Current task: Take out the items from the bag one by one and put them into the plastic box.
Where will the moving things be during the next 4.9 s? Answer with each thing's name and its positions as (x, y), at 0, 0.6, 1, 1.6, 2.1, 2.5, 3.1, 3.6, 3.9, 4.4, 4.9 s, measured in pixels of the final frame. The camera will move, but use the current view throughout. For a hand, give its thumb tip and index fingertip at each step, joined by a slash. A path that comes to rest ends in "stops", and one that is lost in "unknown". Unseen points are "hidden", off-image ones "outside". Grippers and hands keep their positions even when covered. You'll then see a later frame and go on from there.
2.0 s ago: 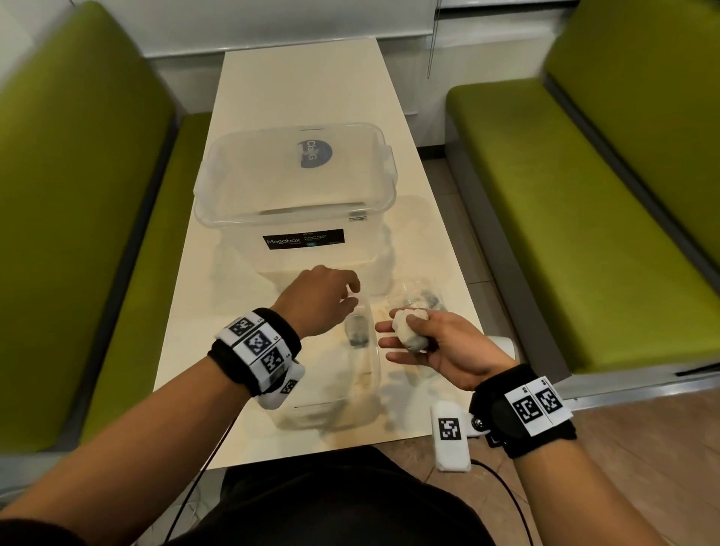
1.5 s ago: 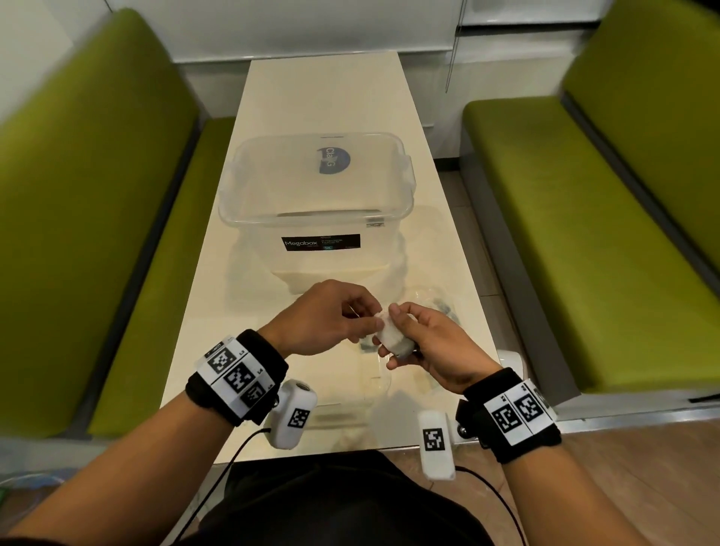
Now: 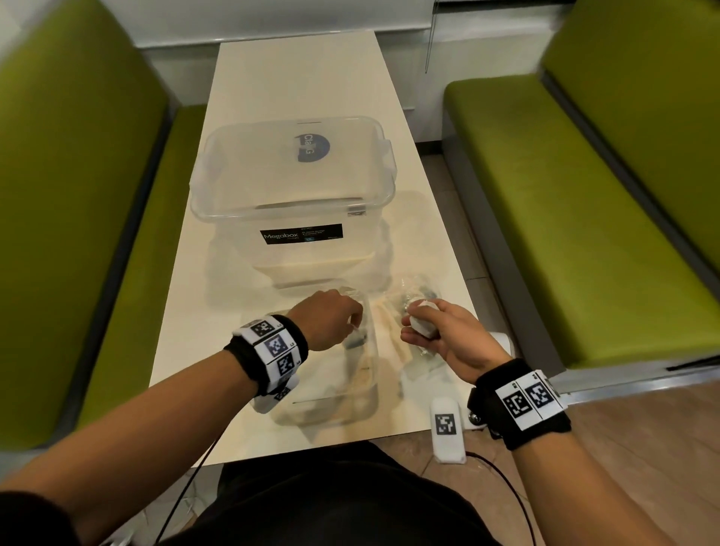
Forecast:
small bunch of tea bags: (423, 320) (418, 322) (400, 320) (373, 321) (371, 322) (365, 310) hidden hidden hidden hidden hidden
white tea bag: hidden hidden hidden hidden hidden hidden (355, 301) (355, 296) (353, 301) (353, 344) (358, 346)
white tea bag: hidden hidden hidden hidden hidden hidden (397, 321) (399, 305) (396, 308) (398, 324) (400, 327)
left hand: (350, 323)/(356, 324) (360, 321)/(359, 311) (381, 309)/(380, 298) (357, 315)/(365, 308) (368, 327)/(368, 299) (359, 310)/(353, 293) (346, 293)/(348, 295) (345, 294)/(350, 292) (340, 289)/(349, 284) (350, 333)/(350, 333) (356, 328)/(356, 327)
right hand: (409, 308)/(408, 308) (421, 325)/(401, 314) (399, 321)/(388, 301) (402, 281)/(370, 306) (369, 308)/(362, 318) (370, 327)/(369, 303) (390, 300)/(387, 303) (368, 306)/(367, 297) (364, 311)/(365, 300) (410, 333)/(394, 324) (401, 341)/(398, 321)

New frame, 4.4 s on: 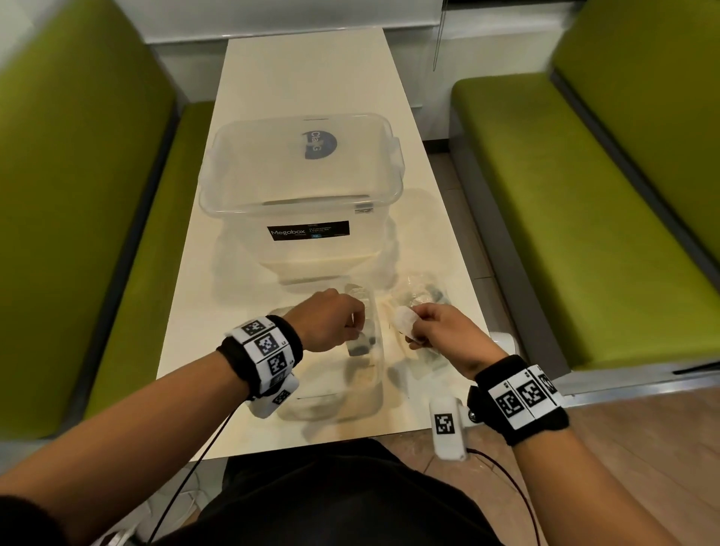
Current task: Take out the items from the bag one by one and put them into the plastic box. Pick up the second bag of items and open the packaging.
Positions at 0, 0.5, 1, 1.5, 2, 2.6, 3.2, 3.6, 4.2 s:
clear plastic bag of tea bags: (421, 295) (421, 295) (421, 295) (421, 295) (421, 295) (427, 309) (440, 302) (426, 294) (412, 313)
white tea bag: (405, 322) (407, 325) (398, 319) (382, 317) (351, 334) (366, 352) stops
left hand: (356, 331)/(356, 330) (361, 325)/(362, 324) (369, 304)/(372, 301) (364, 308)/(367, 305) (339, 319)/(344, 322) (359, 333)/(362, 331) (360, 298)/(359, 293) (381, 301)/(390, 276) (380, 311)/(382, 300)
right hand: (416, 331)/(400, 322) (407, 339)/(404, 319) (402, 330)/(398, 319) (385, 332)/(382, 318) (402, 327)/(400, 320) (414, 330)/(454, 310) (432, 331)/(449, 306) (413, 328)/(431, 282) (402, 350)/(408, 293)

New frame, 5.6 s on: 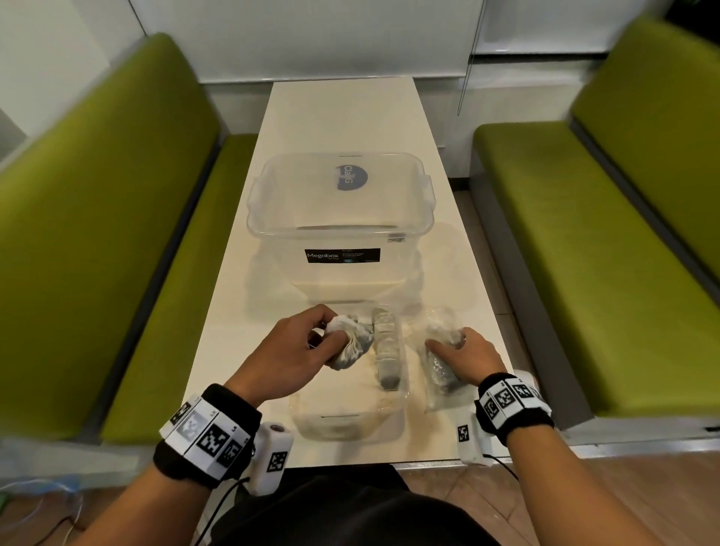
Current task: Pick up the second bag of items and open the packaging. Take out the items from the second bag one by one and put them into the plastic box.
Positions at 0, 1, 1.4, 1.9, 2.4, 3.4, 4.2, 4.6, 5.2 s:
large bunch of tea bags: (350, 340) (368, 348) (385, 324) (386, 324) (393, 339) (400, 331) (450, 340) stops
white tea bag: hidden hidden hidden hidden (356, 299) (364, 300) (356, 322) (363, 322) (362, 319)
left hand: (344, 332)/(343, 337) (375, 337)/(377, 328) (374, 331)/(363, 304) (371, 328)/(369, 306) (355, 303)/(347, 302) (351, 287)/(357, 285) (352, 313)/(353, 312) (358, 313)/(359, 313) (360, 305)/(349, 293)
right hand: (425, 343)/(450, 350) (364, 360)/(338, 331) (369, 324)/(361, 309) (386, 293)/(373, 296) (380, 296)/(367, 299) (373, 319)/(373, 314) (437, 314)/(433, 312) (440, 317)/(435, 315) (434, 318)/(431, 316)

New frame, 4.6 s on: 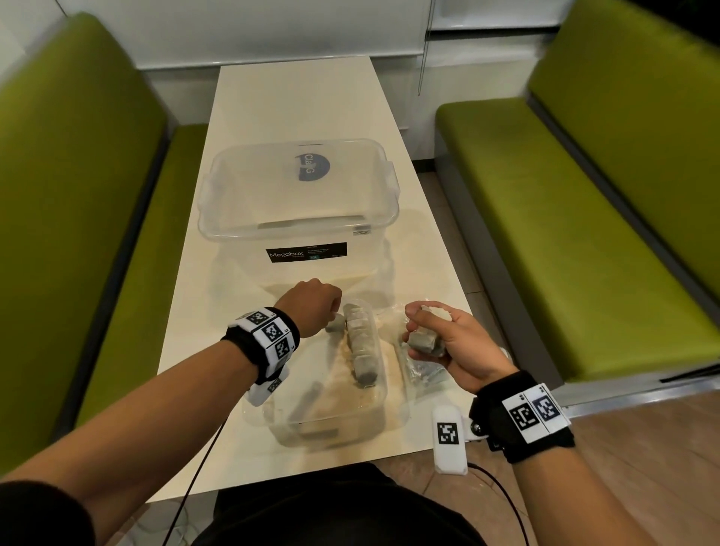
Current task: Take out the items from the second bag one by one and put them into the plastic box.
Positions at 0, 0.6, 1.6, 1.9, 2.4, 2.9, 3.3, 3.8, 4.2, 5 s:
large bunch of tea bags: (426, 334) (423, 335) (376, 341) (386, 337) (386, 328) (403, 325) (420, 332) (419, 332) (413, 338) (375, 347)
white tea bag: hidden hidden hidden (349, 320) (346, 313) (321, 313) (333, 325) (337, 321) (335, 321) hidden
left hand: (329, 310)/(330, 311) (331, 302)/(318, 291) (360, 320)/(355, 318) (342, 306)/(340, 301) (339, 298)/(345, 296) (318, 293)/(324, 298) (326, 312)/(331, 313) (331, 305)/(331, 298) (333, 302)/(321, 293) (355, 329)/(348, 325)
right hand: (411, 311)/(407, 308) (405, 313)/(403, 310) (355, 349)/(355, 324) (355, 342)/(361, 326) (354, 333)/(361, 320) (379, 319)/(380, 317) (398, 321)/(398, 321) (397, 322)/(396, 322) (391, 314)/(391, 320) (349, 338)/(350, 332)

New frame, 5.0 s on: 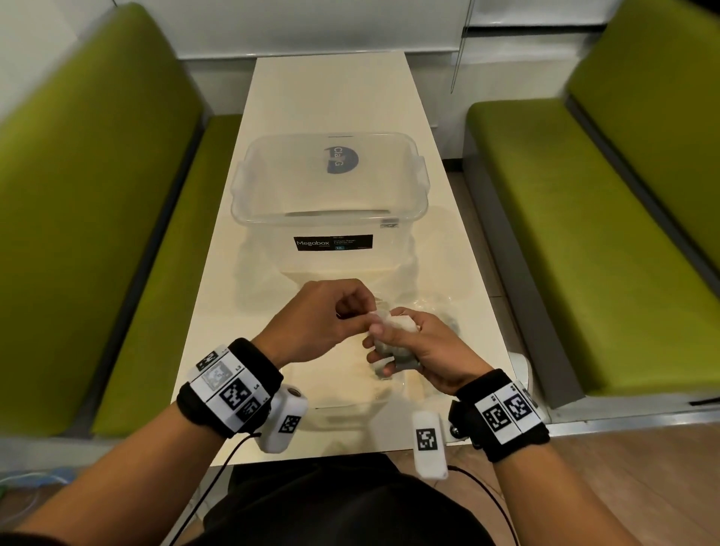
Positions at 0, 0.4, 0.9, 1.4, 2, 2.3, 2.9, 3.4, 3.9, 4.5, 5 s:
large bunch of tea bags: (397, 339) (410, 323) (414, 324) (432, 340) (429, 340) (424, 328) (397, 322) (408, 321) (410, 316) (422, 327) (421, 324)
white tea bag: hidden (369, 319) (351, 308) (357, 326) (357, 322) (356, 320) hidden hidden hidden hidden hidden
white tea bag: hidden hidden hidden hidden hidden hidden hidden (376, 323) (376, 314) (355, 326) (359, 327)
left hand: (378, 319)/(371, 315) (361, 305)/(363, 303) (342, 292)/(348, 296) (351, 312)/(355, 314) (352, 304)/(348, 302) (351, 300)/(347, 295) (384, 316)/(385, 300) (370, 307)/(372, 305) (366, 296)/(375, 296) (349, 313)/(352, 313) (353, 312)/(352, 309)
right hand: (372, 327)/(372, 322) (378, 329)/(384, 319) (386, 320)/(392, 319) (411, 301)/(405, 320) (415, 294)/(406, 308) (413, 330)/(404, 314) (386, 317)/(378, 315) (379, 335)/(382, 320) (382, 329)/(388, 315) (417, 310)/(399, 315) (421, 302)/(400, 316)

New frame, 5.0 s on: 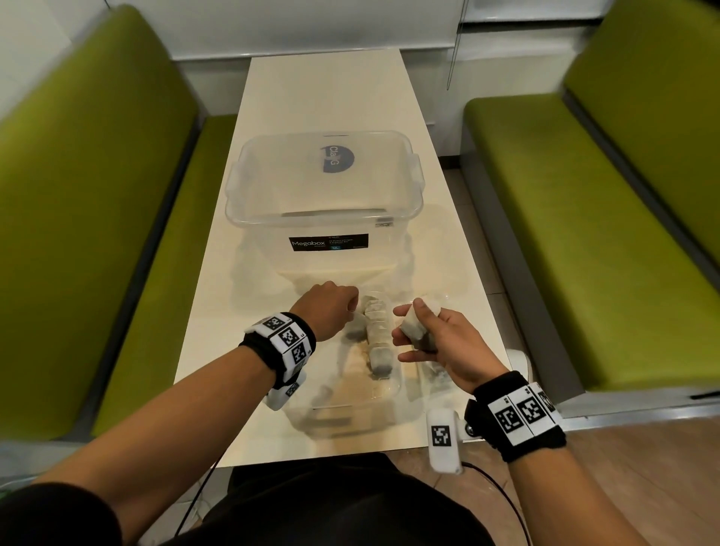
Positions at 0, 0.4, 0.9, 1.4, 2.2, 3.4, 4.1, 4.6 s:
large bunch of tea bags: (417, 323) (408, 333) (406, 331) (399, 332) (416, 326) (411, 332) (394, 338) (409, 346)
white tea bag: hidden hidden hidden (378, 334) (357, 307) (356, 334) (354, 340) (354, 340)
left hand: (350, 311)/(349, 309) (348, 304)/(339, 299) (358, 303)/(349, 299) (378, 316)/(383, 312) (343, 296)/(350, 294) (351, 320)/(348, 318) (376, 320)/(381, 317) (362, 306)/(365, 304)
right hand: (416, 301)/(395, 315) (400, 324)/(388, 326) (394, 333)/(397, 334) (372, 342)/(380, 339) (392, 317)/(393, 320) (406, 316)/(393, 325) (382, 325)/(378, 338) (398, 327)/(376, 320)

